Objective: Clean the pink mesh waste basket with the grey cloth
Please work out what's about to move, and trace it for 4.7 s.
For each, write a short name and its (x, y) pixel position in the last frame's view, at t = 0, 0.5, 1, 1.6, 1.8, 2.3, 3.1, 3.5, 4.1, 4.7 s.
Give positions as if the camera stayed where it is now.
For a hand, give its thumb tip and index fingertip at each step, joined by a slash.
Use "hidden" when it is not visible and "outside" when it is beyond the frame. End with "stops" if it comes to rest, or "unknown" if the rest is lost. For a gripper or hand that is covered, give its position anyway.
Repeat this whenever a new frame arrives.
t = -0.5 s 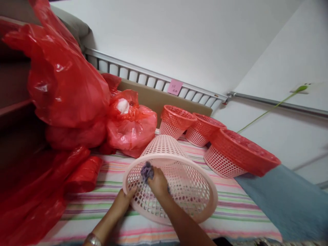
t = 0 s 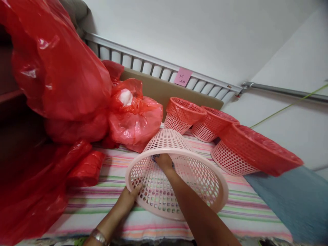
grey cloth: (155, 159) (145, 189) (153, 159) (148, 170) (143, 193) (151, 169) (149, 185) (146, 192) (146, 196) (145, 199)
left hand: (143, 183)/(145, 177) (138, 177)/(138, 172) (138, 180)/(138, 172) (139, 184)/(139, 175) (139, 184)/(139, 177) (141, 184)/(139, 173) (146, 188)/(145, 180) (137, 177)/(137, 171) (145, 186)/(144, 178) (139, 178)/(139, 172)
right hand: (157, 157)/(157, 151) (149, 201)/(148, 188) (155, 160)/(155, 152) (150, 178)/(149, 171) (148, 202)/(146, 190) (156, 175)/(155, 167) (154, 191)/(151, 180) (153, 203)/(151, 191) (158, 153)/(157, 147) (151, 212)/(149, 199)

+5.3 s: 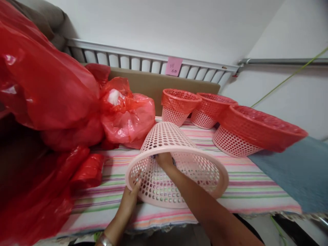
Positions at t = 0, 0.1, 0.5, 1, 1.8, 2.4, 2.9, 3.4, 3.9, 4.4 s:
grey cloth: (155, 157) (155, 158) (154, 159) (150, 183) (156, 151) (147, 180) (158, 152) (153, 159) (150, 179) (174, 158)
left hand: (141, 177)/(140, 170) (142, 179)/(141, 170) (142, 180)/(141, 171) (143, 179)/(145, 174) (141, 175)/(140, 168) (143, 179)/(144, 173) (149, 184)/(149, 176) (145, 182)/(143, 174) (145, 182)/(145, 177) (148, 186)/(147, 177)
right hand: (157, 153)/(156, 145) (156, 147)/(156, 140) (153, 165)/(153, 159) (155, 188)/(152, 177) (158, 151)/(157, 144) (153, 187)/(153, 177) (160, 149)/(160, 144) (155, 165)/(156, 159) (155, 186)/(154, 176) (158, 148)/(157, 143)

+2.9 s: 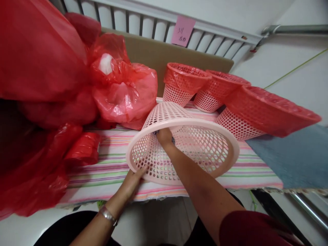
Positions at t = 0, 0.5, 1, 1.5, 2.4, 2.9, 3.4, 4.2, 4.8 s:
pink mesh waste basket: (179, 141) (171, 143) (170, 144) (177, 143) (167, 144) (171, 143) (164, 145) (174, 141) (167, 144)
grey cloth: (157, 133) (152, 140) (148, 158) (172, 139) (146, 149) (153, 132) (141, 165) (168, 138) (143, 167)
left hand: (147, 164)/(147, 156) (142, 161)/(141, 154) (143, 161)/(142, 156) (146, 165)/(145, 157) (140, 161)/(139, 158) (137, 158)/(136, 155) (135, 158)/(136, 156) (141, 162)/(144, 161) (136, 158)/(138, 156)
right hand: (159, 131)/(159, 125) (154, 145)/(155, 140) (153, 165)/(152, 156) (157, 129)/(156, 125) (151, 154)/(150, 146) (156, 131)/(156, 123) (147, 169)/(145, 163) (153, 128)/(153, 124) (151, 172)/(147, 166)

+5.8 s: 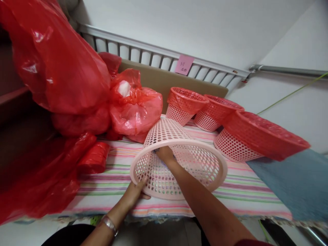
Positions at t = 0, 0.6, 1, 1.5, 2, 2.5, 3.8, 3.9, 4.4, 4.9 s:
grey cloth: (156, 151) (152, 185) (153, 152) (155, 150) (149, 186) (157, 156) (155, 155) (159, 159) (154, 158) (153, 174)
left hand: (148, 175)/(150, 176) (144, 170)/(144, 166) (143, 172)/(142, 167) (144, 173)/(143, 168) (142, 170)/(142, 166) (146, 174)/(147, 172) (143, 173)/(143, 168) (143, 174)/(143, 168) (143, 175)/(143, 171) (144, 172)/(145, 172)
right hand: (157, 149)/(157, 144) (158, 193)/(152, 180) (154, 151)/(155, 147) (154, 146)/(155, 139) (156, 195)/(152, 186) (157, 149)/(156, 143) (156, 154)/(156, 150) (157, 148)/(156, 143) (153, 160)/(152, 156) (155, 175)/(152, 169)

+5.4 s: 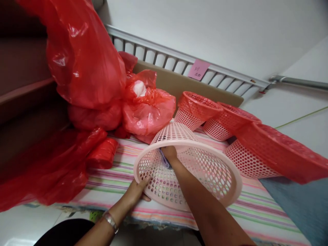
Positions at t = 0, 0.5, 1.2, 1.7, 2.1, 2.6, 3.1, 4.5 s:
grey cloth: (164, 157) (153, 179) (162, 158) (158, 158) (154, 178) (157, 166) (159, 158) (168, 166)
left hand: (151, 176)/(153, 180) (152, 176)/(152, 175) (150, 174)/(152, 176) (151, 174)/(151, 174) (153, 178)/(152, 175) (154, 180)/(156, 177) (149, 175)/(147, 166) (161, 181)/(159, 178)
right hand: (162, 147)/(162, 142) (155, 186)/(154, 174) (163, 153)/(161, 148) (156, 158)/(156, 153) (154, 185)/(151, 176) unknown

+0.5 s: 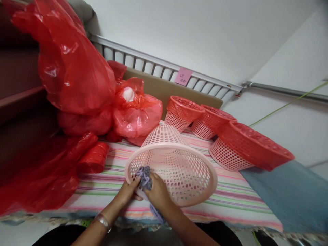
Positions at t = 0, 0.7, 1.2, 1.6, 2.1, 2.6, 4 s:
pink mesh waste basket: (169, 164) (171, 163) (169, 163) (169, 165) (173, 164) (168, 164) (177, 162)
grey cloth: (145, 178) (153, 159) (149, 159) (145, 177) (148, 166) (150, 158) (159, 166)
left hand: (143, 175)/(143, 176) (141, 173)/(144, 176) (142, 173)/(143, 174) (144, 177)/(143, 176) (145, 178)/(147, 177) (140, 174)/(139, 167) (151, 179)/(150, 177)
right hand: (146, 185)/(145, 174) (154, 154)/(152, 150) (147, 159)/(147, 154) (145, 183)/(142, 175) unknown

